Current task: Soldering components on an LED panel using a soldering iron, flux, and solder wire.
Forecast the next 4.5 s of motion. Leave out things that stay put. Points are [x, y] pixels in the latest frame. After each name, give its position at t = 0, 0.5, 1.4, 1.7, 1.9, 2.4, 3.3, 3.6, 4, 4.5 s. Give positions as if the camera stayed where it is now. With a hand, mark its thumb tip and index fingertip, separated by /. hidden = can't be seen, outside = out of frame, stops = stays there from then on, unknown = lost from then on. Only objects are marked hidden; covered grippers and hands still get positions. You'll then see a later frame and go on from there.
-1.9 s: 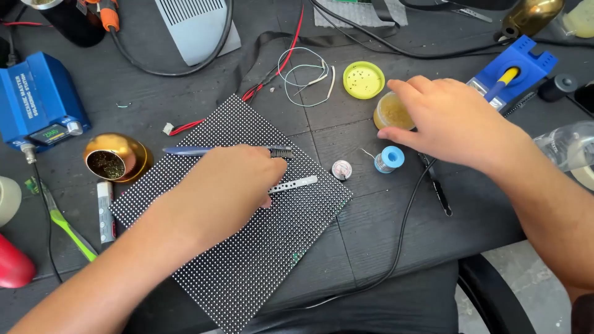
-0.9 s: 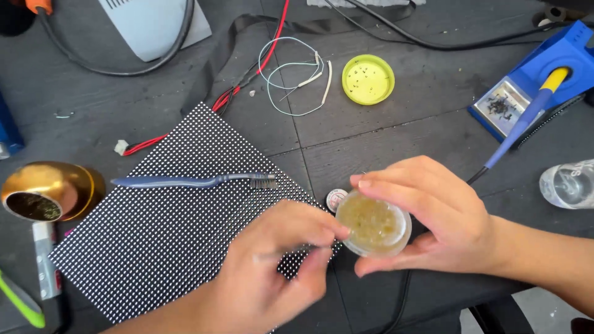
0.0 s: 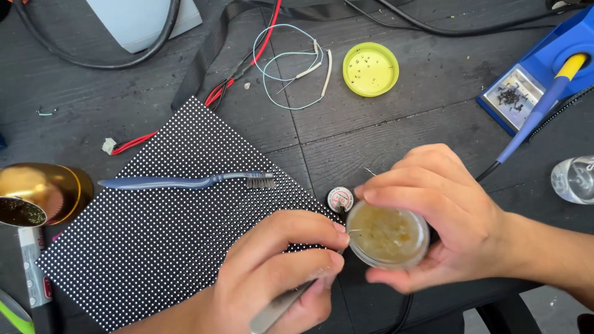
clear jar of yellow flux: [386, 234] [387, 281] [386, 291] stops
silver tweezers: [297, 294] [296, 311] hidden hidden hidden hidden hidden hidden hidden hidden
left hand: [323, 278]/[334, 261] [321, 298]/[334, 280] [369, 328]/[385, 318] [384, 313]/[378, 308] [387, 310]/[383, 295] [388, 308]/[386, 293] [392, 310]/[388, 293] [389, 308]/[384, 299] [386, 307]/[388, 308] [384, 311]/[387, 309]
right hand: [370, 282]/[373, 198] outside/[370, 259] outside/[383, 252] [400, 333]/[374, 261] [397, 324]/[376, 259] [392, 324]/[375, 254] stops

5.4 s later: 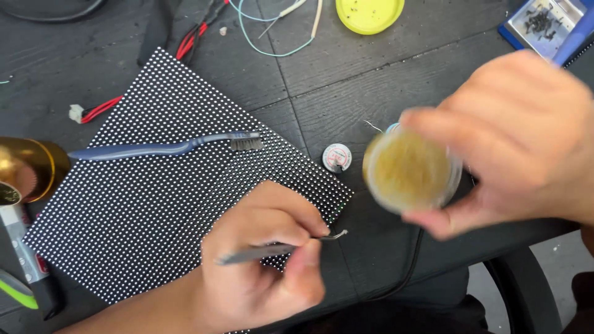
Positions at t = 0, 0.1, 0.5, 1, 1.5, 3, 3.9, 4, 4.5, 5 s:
clear jar of yellow flux: [411, 171] [408, 127] [411, 75] [402, 81] stops
silver tweezers: [283, 248] [296, 247] [301, 239] [305, 240] [301, 251] [234, 136] [217, 152] stops
blue and yellow soldering iron: [577, 42] [577, 42] [577, 42] [577, 42] [577, 42] outside outside outside [293, 194] hidden
blue solder wire spool: [393, 129] [393, 129] [393, 129] [393, 129] [393, 129] [393, 129] [431, 171] [425, 157] [403, 149] [437, 152]
left hand: [316, 244]/[304, 241] [326, 237]/[315, 236] [327, 224]/[319, 226] [329, 223]/[323, 220] [329, 224]/[323, 220] [212, 169]/[196, 163] outside outside [306, 217]/[312, 208] outside
right hand: [405, 218]/[410, 116] [389, 168]/[419, 76] [389, 112]/[433, 29] [394, 189]/[404, 167] [364, 254]/[372, 229] outside [493, 262]/[540, 231] [464, 239]/[508, 191] [435, 214]/[458, 182] [423, 184]/[426, 161]

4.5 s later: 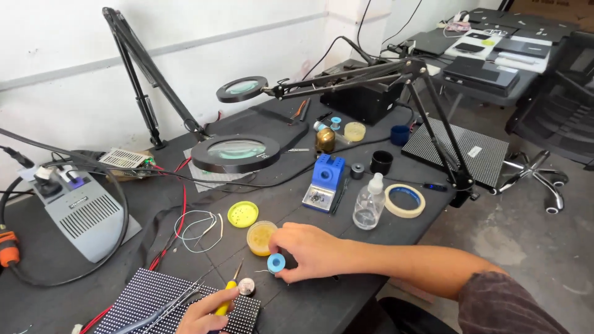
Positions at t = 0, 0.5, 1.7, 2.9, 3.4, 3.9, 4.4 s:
blue and yellow soldering iron: [223, 308] [176, 322] [184, 291] stops
blue solder wire spool: [277, 263] [281, 253] [303, 287] stops
left hand: [237, 327]/[238, 315] [187, 320]/[188, 313] [182, 311]/[186, 306] stops
right hand: [280, 274]/[278, 255] [259, 258]/[254, 249] [260, 278]/[262, 271] stops

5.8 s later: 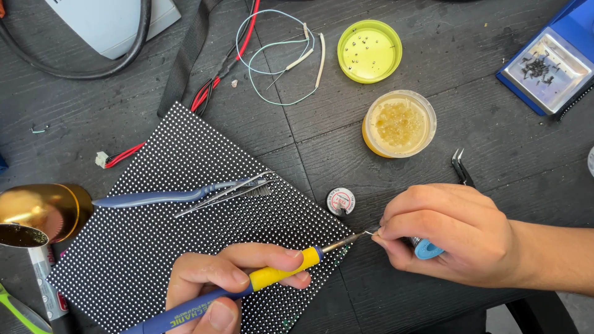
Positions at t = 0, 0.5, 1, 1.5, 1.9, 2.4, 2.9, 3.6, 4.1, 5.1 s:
blue and yellow soldering iron: [235, 289] [236, 290] [237, 290] [237, 292] [270, 319] [302, 297] [299, 290] stops
blue solder wire spool: [427, 248] [428, 248] [429, 248] [430, 246] [412, 250] [398, 271] [394, 271] stops
left hand: [223, 303]/[234, 287] [225, 305]/[236, 286] [224, 305]/[236, 286] [223, 307]/[236, 286] [249, 327]/[298, 303] [285, 331]/[314, 312] [271, 332]/[316, 308] [282, 325]/[312, 305] [277, 321]/[313, 307] [283, 328]/[310, 311]
right hand: [377, 234]/[387, 232] [379, 233]/[389, 230] [380, 234]/[390, 232] [381, 232]/[391, 229] [375, 243]/[384, 237] [371, 260]/[380, 258] [368, 258]/[379, 257] [363, 259]/[374, 259] stops

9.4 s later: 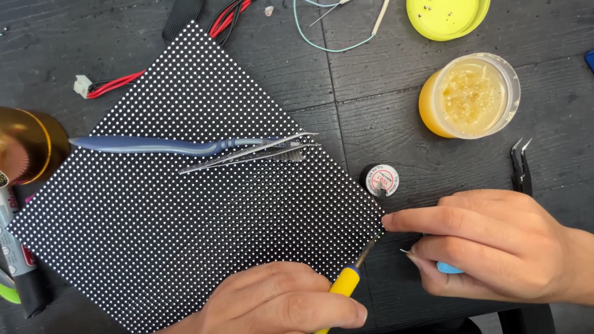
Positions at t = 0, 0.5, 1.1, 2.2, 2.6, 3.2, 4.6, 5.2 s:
blue and yellow soldering iron: [342, 289] [343, 288] [344, 289] [343, 290] [314, 306] [315, 296] [278, 313] [298, 305]
blue solder wire spool: [449, 267] [450, 267] [451, 267] [452, 267] [469, 250] [463, 235] [444, 203] [444, 203]
small thin-wire spool with white and red label: [381, 180] [381, 180] [381, 180] [381, 180] [381, 180] [381, 180] [423, 202] [425, 266]
left hand: outside/[359, 312] [328, 332]/[356, 305] outside/[359, 311] [319, 332]/[349, 311] outside outside/[282, 333] outside/[268, 332] outside/[279, 331]
right hand: [414, 252]/[423, 251] [413, 251]/[424, 252] [415, 250]/[426, 251] [417, 247]/[424, 249] [423, 241]/[436, 229] [417, 222]/[428, 217] [433, 217]/[404, 191] [424, 275]/[415, 246]

